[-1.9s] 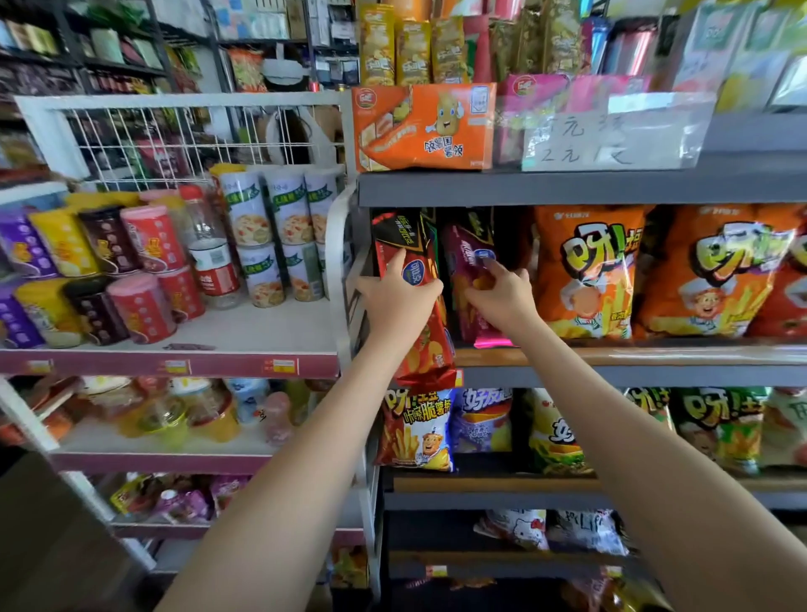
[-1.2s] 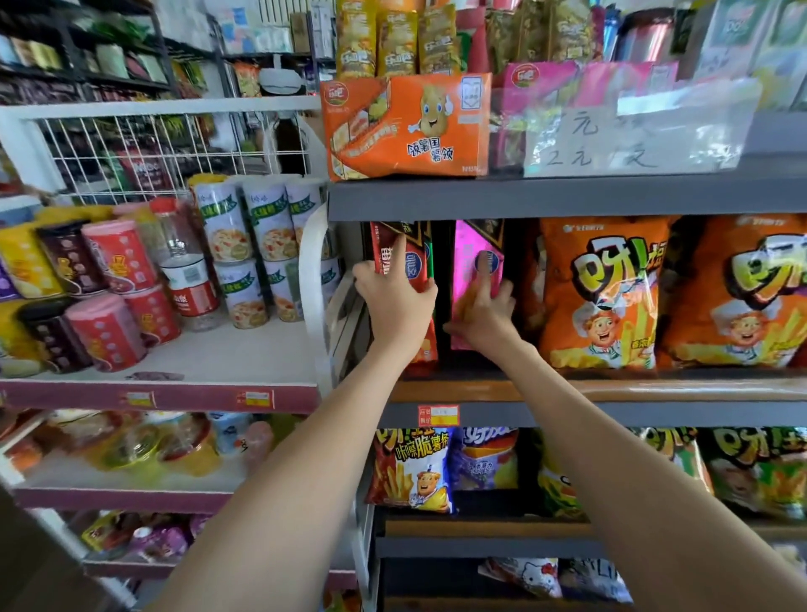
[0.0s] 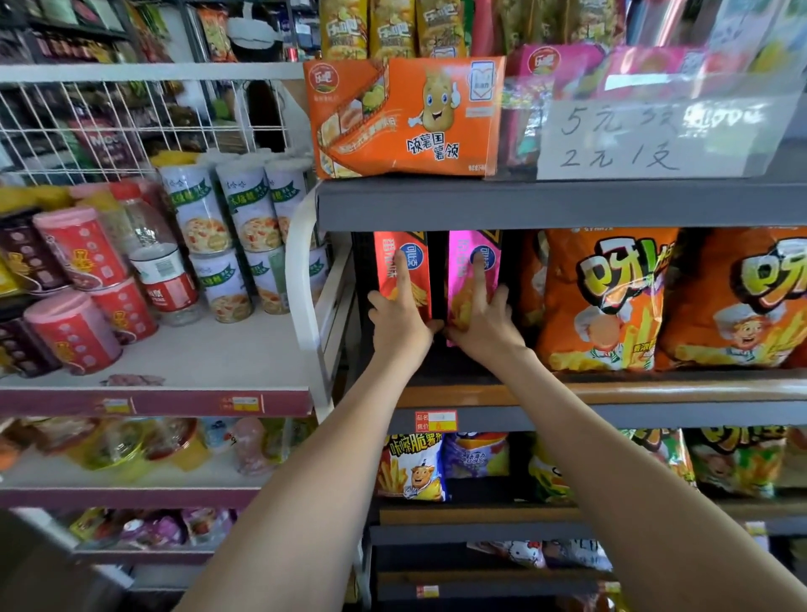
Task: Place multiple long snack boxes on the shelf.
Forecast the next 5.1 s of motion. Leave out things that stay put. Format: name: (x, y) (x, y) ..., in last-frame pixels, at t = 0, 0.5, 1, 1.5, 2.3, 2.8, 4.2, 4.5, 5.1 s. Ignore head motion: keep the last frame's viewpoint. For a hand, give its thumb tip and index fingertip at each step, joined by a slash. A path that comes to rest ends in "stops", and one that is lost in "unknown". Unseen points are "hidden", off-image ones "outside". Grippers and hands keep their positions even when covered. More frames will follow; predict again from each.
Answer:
red long snack box: (403, 275) (469, 289) stops
pink long snack box: (473, 275) (500, 309) (500, 309) (500, 309) (500, 309) (500, 309) (500, 309) hidden hidden
green long snack box: outside outside outside outside outside outside (470, 431) (438, 373) (402, 340)
red long snack box: outside outside outside outside outside outside (584, 392) (514, 336) (480, 292)
left hand: (437, 319)/(395, 251) (440, 443)/(406, 403) outside outside outside outside (504, 465)/(452, 375) (469, 388)/(419, 314) (426, 359)/(387, 295)
right hand: (446, 328)/(481, 255) (470, 425)/(472, 381) outside outside outside outside (570, 433)/(611, 339) (508, 368)/(536, 320) (476, 321)/(498, 278)

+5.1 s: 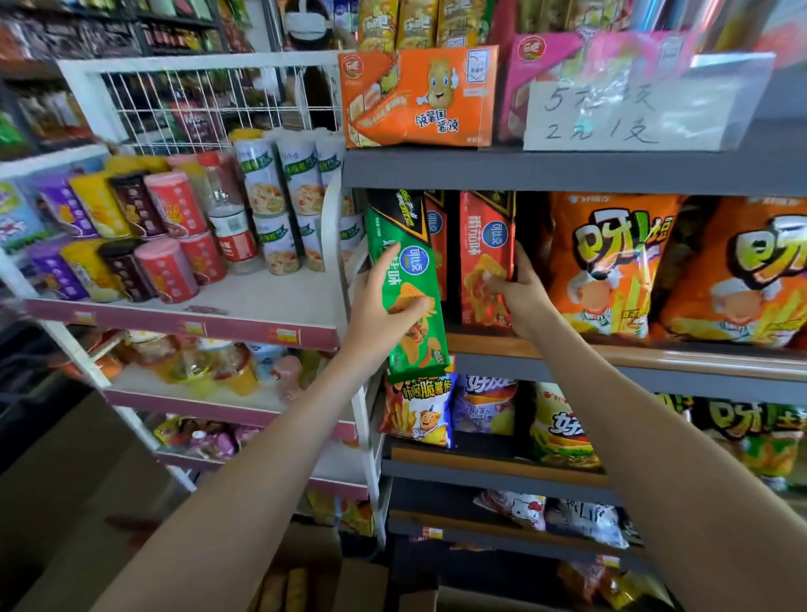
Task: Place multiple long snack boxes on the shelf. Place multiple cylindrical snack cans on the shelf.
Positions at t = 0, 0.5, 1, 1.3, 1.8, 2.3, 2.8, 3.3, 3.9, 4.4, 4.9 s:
green long snack box: (407, 285) (404, 279) (411, 279) (408, 261) (409, 249) (412, 251) (420, 255) (419, 252) (424, 253) (419, 274) (419, 274)
left hand: (426, 302)/(398, 247) (428, 296)/(396, 244) (420, 297)/(404, 245) (408, 277)/(399, 211) (413, 272)/(401, 206) (451, 272)/(378, 229) (447, 289)/(402, 254) (453, 287)/(404, 263) (445, 302)/(404, 265) (395, 442)/(376, 427) outside
right hand: (480, 281)/(507, 246) (491, 289)/(518, 266) (414, 314)/(436, 269) (414, 300)/(431, 243) (445, 281)/(460, 229) (460, 288)/(514, 229) (461, 286)/(525, 233) (458, 287)/(511, 260) (474, 299)/(526, 259) (411, 423)/(417, 407) outside/(231, 610)

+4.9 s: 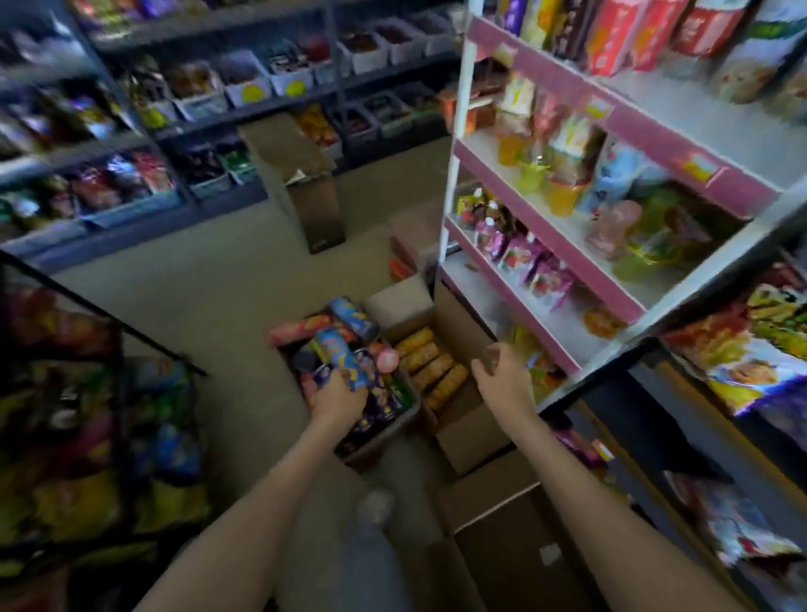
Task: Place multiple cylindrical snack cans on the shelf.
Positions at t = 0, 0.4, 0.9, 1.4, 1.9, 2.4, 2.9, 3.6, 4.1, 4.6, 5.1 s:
orange chip can: (431, 371) (431, 371) (431, 371) (431, 371) (432, 377) (448, 365) (459, 326) (734, 486) hidden hidden hidden
yellow chip can: (446, 386) (446, 386) (446, 386) (446, 386) (450, 391) (464, 378) (494, 347) outside hidden hidden hidden
left hand: (359, 386)/(348, 379) (313, 341)/(304, 340) (382, 330)/(377, 324) (449, 363)/(441, 342) (440, 380)/(427, 370) (461, 362)/(442, 358) (477, 328)/(469, 324) (766, 523)/(757, 477) unknown
right hand: (473, 357)/(485, 348) (398, 325)/(403, 319) (433, 349)/(446, 342) (461, 382)/(479, 377) (440, 384)/(446, 392) (452, 367)/(467, 376) (481, 342)/(499, 338) (796, 568)/outside unknown

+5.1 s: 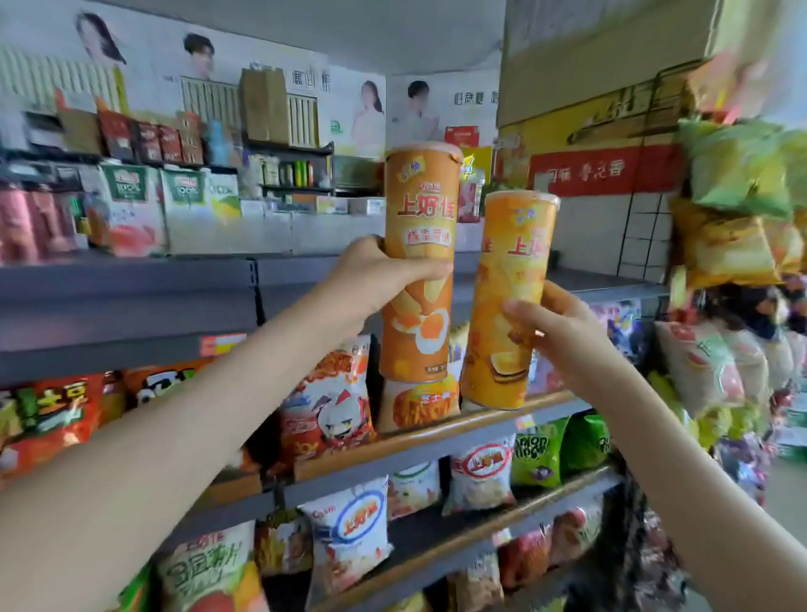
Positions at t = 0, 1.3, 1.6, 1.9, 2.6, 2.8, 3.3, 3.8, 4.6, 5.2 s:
orange chip can: (420, 262) (539, 231) (533, 236) (528, 238) (534, 237) (533, 237) (534, 238) (606, 232) hidden hidden
yellow chip can: (508, 300) (562, 234) (561, 236) (561, 236) (559, 235) (559, 236) (564, 235) (626, 229) hidden hidden
left hand: (455, 267)/(434, 256) (549, 231)/(538, 222) (546, 235)/(526, 227) (542, 252)/(520, 240) (547, 249)/(525, 239) (548, 249)/(524, 239) (552, 253)/(520, 242) (596, 253)/(606, 249) outside unknown
right hand: (498, 307)/(501, 287) (551, 238)/(551, 226) (550, 240)/(553, 230) (549, 252)/(555, 233) (547, 251)/(546, 234) (548, 251)/(546, 234) (555, 249)/(559, 238) (595, 247)/(599, 240) outside outside

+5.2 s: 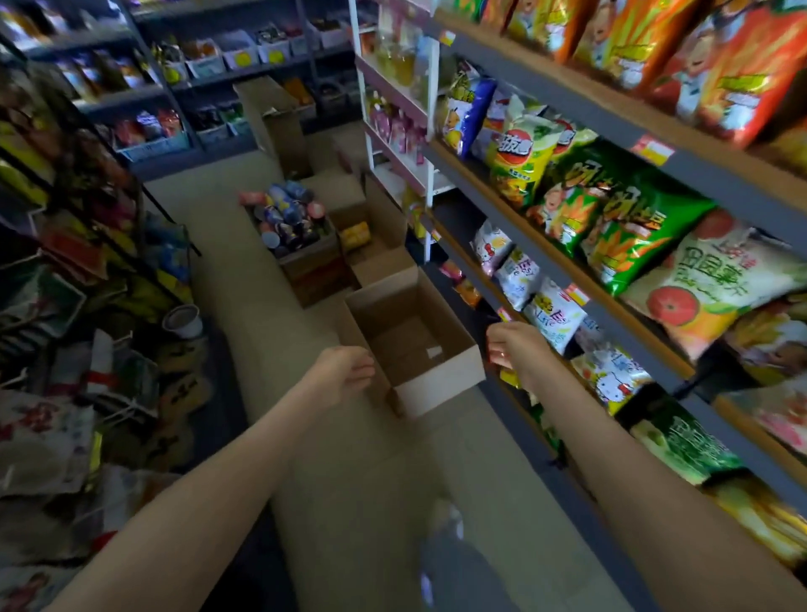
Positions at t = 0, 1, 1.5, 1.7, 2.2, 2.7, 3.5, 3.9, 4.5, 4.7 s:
left hand: (365, 356)/(368, 358) (264, 150)/(267, 152) (316, 148)/(313, 151) (347, 175)/(345, 176) (368, 238)/(368, 239) (376, 270)/(373, 260) (372, 269)/(371, 256) (354, 206)/(355, 196) (273, 179)/(273, 171) (269, 188)/(260, 186)
right hand: (485, 333)/(484, 331) (341, 152)/(346, 160) (360, 155)/(362, 161) (369, 181)/(369, 183) (381, 248)/(383, 252) (377, 269)/(383, 256) (374, 284)/(388, 272) (361, 218)/(377, 211) (298, 184)/(307, 184) (276, 193)/(288, 197)

